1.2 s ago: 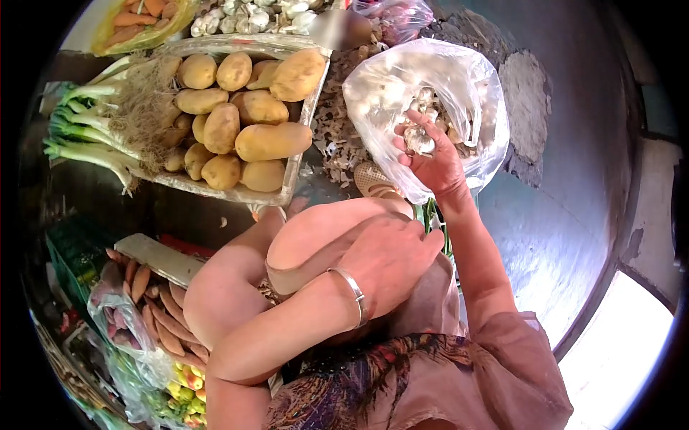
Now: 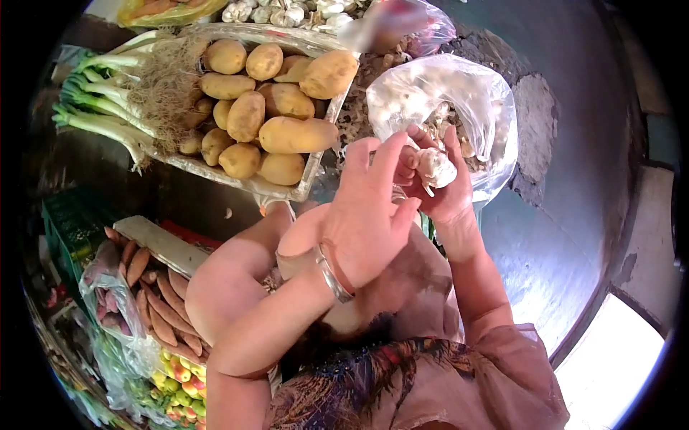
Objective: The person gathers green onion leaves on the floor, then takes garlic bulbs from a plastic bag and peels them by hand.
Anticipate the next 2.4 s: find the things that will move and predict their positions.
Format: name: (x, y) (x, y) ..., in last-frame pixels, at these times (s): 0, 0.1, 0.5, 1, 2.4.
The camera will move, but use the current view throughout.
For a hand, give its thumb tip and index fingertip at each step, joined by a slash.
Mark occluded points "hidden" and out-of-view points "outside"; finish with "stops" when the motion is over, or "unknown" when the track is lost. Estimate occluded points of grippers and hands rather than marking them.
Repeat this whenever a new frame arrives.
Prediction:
white garlic bulb: (435, 168) (432, 168) (421, 183) (423, 189) (409, 194)
left hand: (410, 198)/(400, 140) (410, 204)/(409, 146) (419, 213)/(416, 158) (421, 225)/(418, 155) (421, 218)/(415, 154)
right hand: (454, 128)/(412, 129) (457, 128)/(407, 128) (459, 142)/(404, 133) (501, 400)/(464, 380) (429, 191)/(435, 187)

